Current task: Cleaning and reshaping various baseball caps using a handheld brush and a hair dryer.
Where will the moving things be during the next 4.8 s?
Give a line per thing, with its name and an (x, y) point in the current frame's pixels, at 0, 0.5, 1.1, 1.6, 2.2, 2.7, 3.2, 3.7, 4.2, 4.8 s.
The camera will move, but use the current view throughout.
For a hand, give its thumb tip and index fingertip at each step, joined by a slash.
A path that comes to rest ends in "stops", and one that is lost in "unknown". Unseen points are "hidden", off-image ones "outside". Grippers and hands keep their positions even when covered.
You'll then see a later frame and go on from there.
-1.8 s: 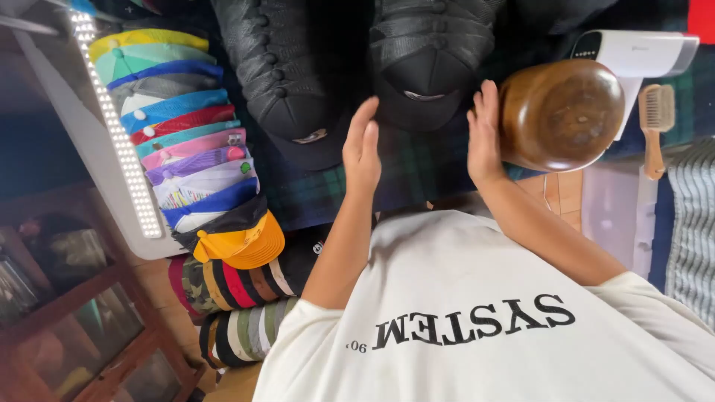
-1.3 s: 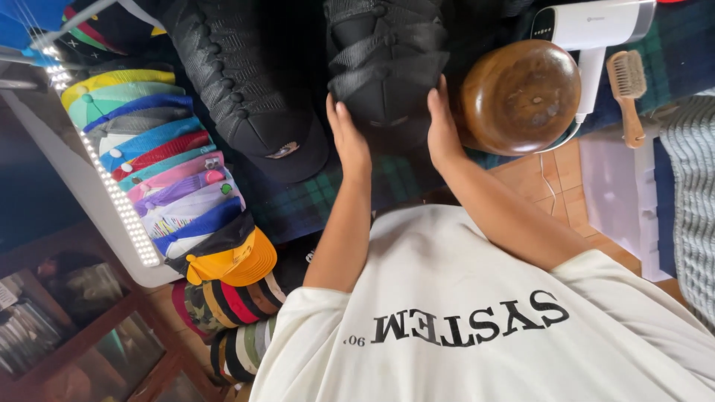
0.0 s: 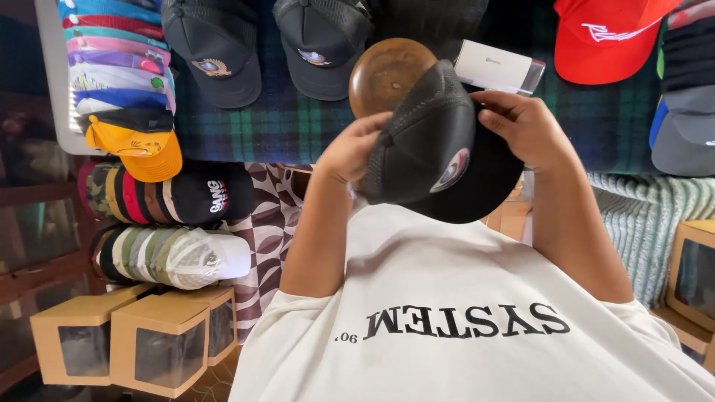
black mesh baseball cap with round logo: (436, 147) (440, 150) (384, 105) (400, 103) (390, 102) (393, 100) (396, 106) (397, 107) (398, 104) (383, 90)
left hand: (398, 133)/(412, 117) (432, 146)/(445, 128) (367, 93)/(375, 72) (389, 40)/(399, 41) (358, 50)/(375, 51) (361, 138)/(359, 128) (376, 146)/(363, 137) (362, 141)/(344, 127) (386, 86)/(386, 71) (370, 69)/(367, 44)
right hand: (474, 115)/(470, 96) (474, 126)/(473, 113) (450, 117)/(450, 102) (446, 164)/(452, 160) (428, 166)/(430, 168) (446, 154)/(452, 137) (435, 145)/(426, 134) (437, 151)/(435, 143) (413, 78)/(410, 63) (417, 84)/(417, 54)

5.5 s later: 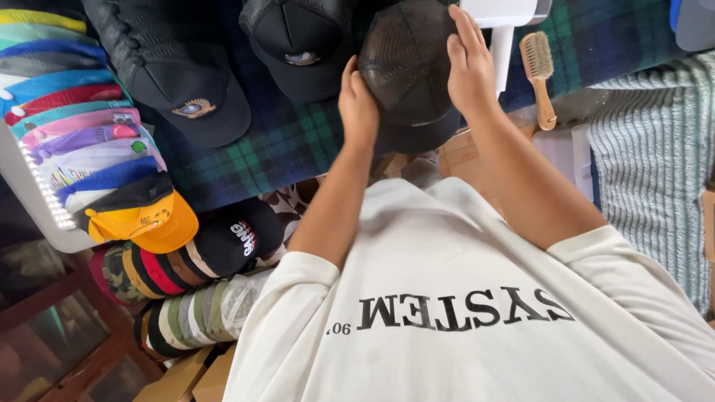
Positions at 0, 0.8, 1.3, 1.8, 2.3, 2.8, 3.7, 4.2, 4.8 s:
black mesh baseball cap with round logo: (411, 76) (427, 72) (410, 75) (436, 71) stops
wooden handheld brush: (540, 76) (540, 76) (540, 76) (546, 66) (557, 58) (498, 88) outside (497, 71) (498, 38)
left hand: (353, 74)/(354, 58) (356, 89)/(357, 67) (376, 127)/(376, 126) (358, 124)/(351, 112) (436, 55)/(418, 20) (392, 51)/(386, 20) (389, 55)/(378, 26) (392, 53)/(379, 24) (395, 54)/(382, 26)
right hand: (455, 37)/(453, 9) (478, 53)/(461, 30) (442, 107)/(445, 108) (534, 85)/(536, 78) (549, 102)/(546, 86) (503, 131)/(505, 97) (469, 4)/outside (507, 109)/(504, 82) (503, 67)/(496, 42)

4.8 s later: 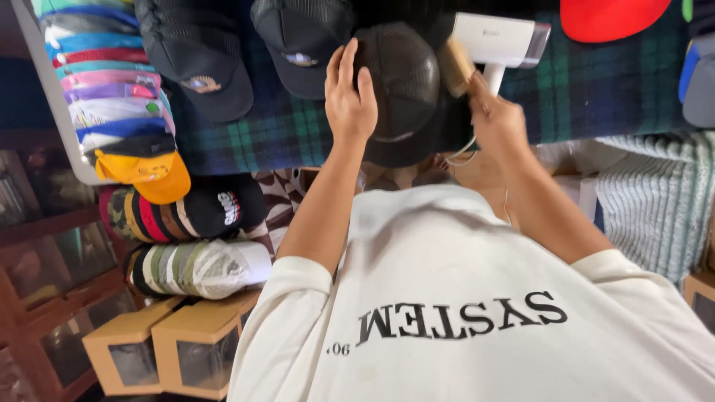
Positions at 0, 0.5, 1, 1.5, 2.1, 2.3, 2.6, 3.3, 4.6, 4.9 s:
wooden handheld brush: (463, 74) (402, 78) (409, 80) (445, 50) (433, 132) (430, 150) (426, 180) (398, 191) (404, 160) (422, 143)
left hand: (361, 70)/(354, 42) (358, 74)/(353, 43) (358, 70)/(352, 43) (388, 78)/(382, 47) (385, 82)/(379, 50) (386, 84)/(380, 48) (385, 81)/(379, 46) (384, 86)/(378, 48) (359, 81)/(368, 50) (366, 83)/(372, 52)
right hand: (475, 102)/(474, 77) (430, 106)/(417, 91) (437, 114)/(425, 93) (464, 91)/(464, 63) (450, 55)/(460, 77) (448, 74)/(449, 80) (420, 217)/(433, 200) (391, 226)/(400, 208) (392, 199)/(407, 181) (400, 167)/(427, 155)

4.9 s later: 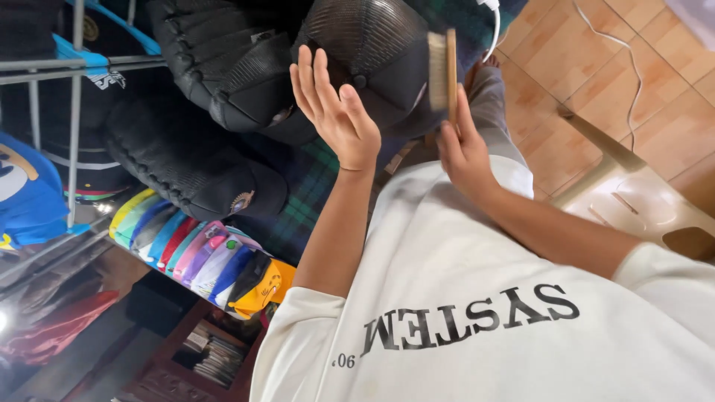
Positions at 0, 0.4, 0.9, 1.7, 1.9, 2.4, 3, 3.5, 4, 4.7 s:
wooden handheld brush: (447, 80) (435, 24) (531, 87) (371, 89) (295, 71) (267, 58) (296, 104) (287, 75) (292, 91) (293, 99)
left hand: (341, 88)/(321, 54) (345, 88)/(320, 55) (340, 93)/(314, 62) (386, 138)/(351, 108) (325, 108)/(285, 98) (274, 95)/(254, 73) (305, 133)/(302, 123) (288, 104)/(292, 91) (294, 127)/(298, 106) (311, 141)/(297, 116)
right hand: (446, 119)/(462, 81) (440, 43)/outside (543, 130)/(548, 97) (382, 91)/(335, 0) (391, 91)/outside (389, 93)/outside (347, 52)/outside (325, 47)/(286, 10) (330, 40)/(282, 11) (328, 40)/(286, 26)

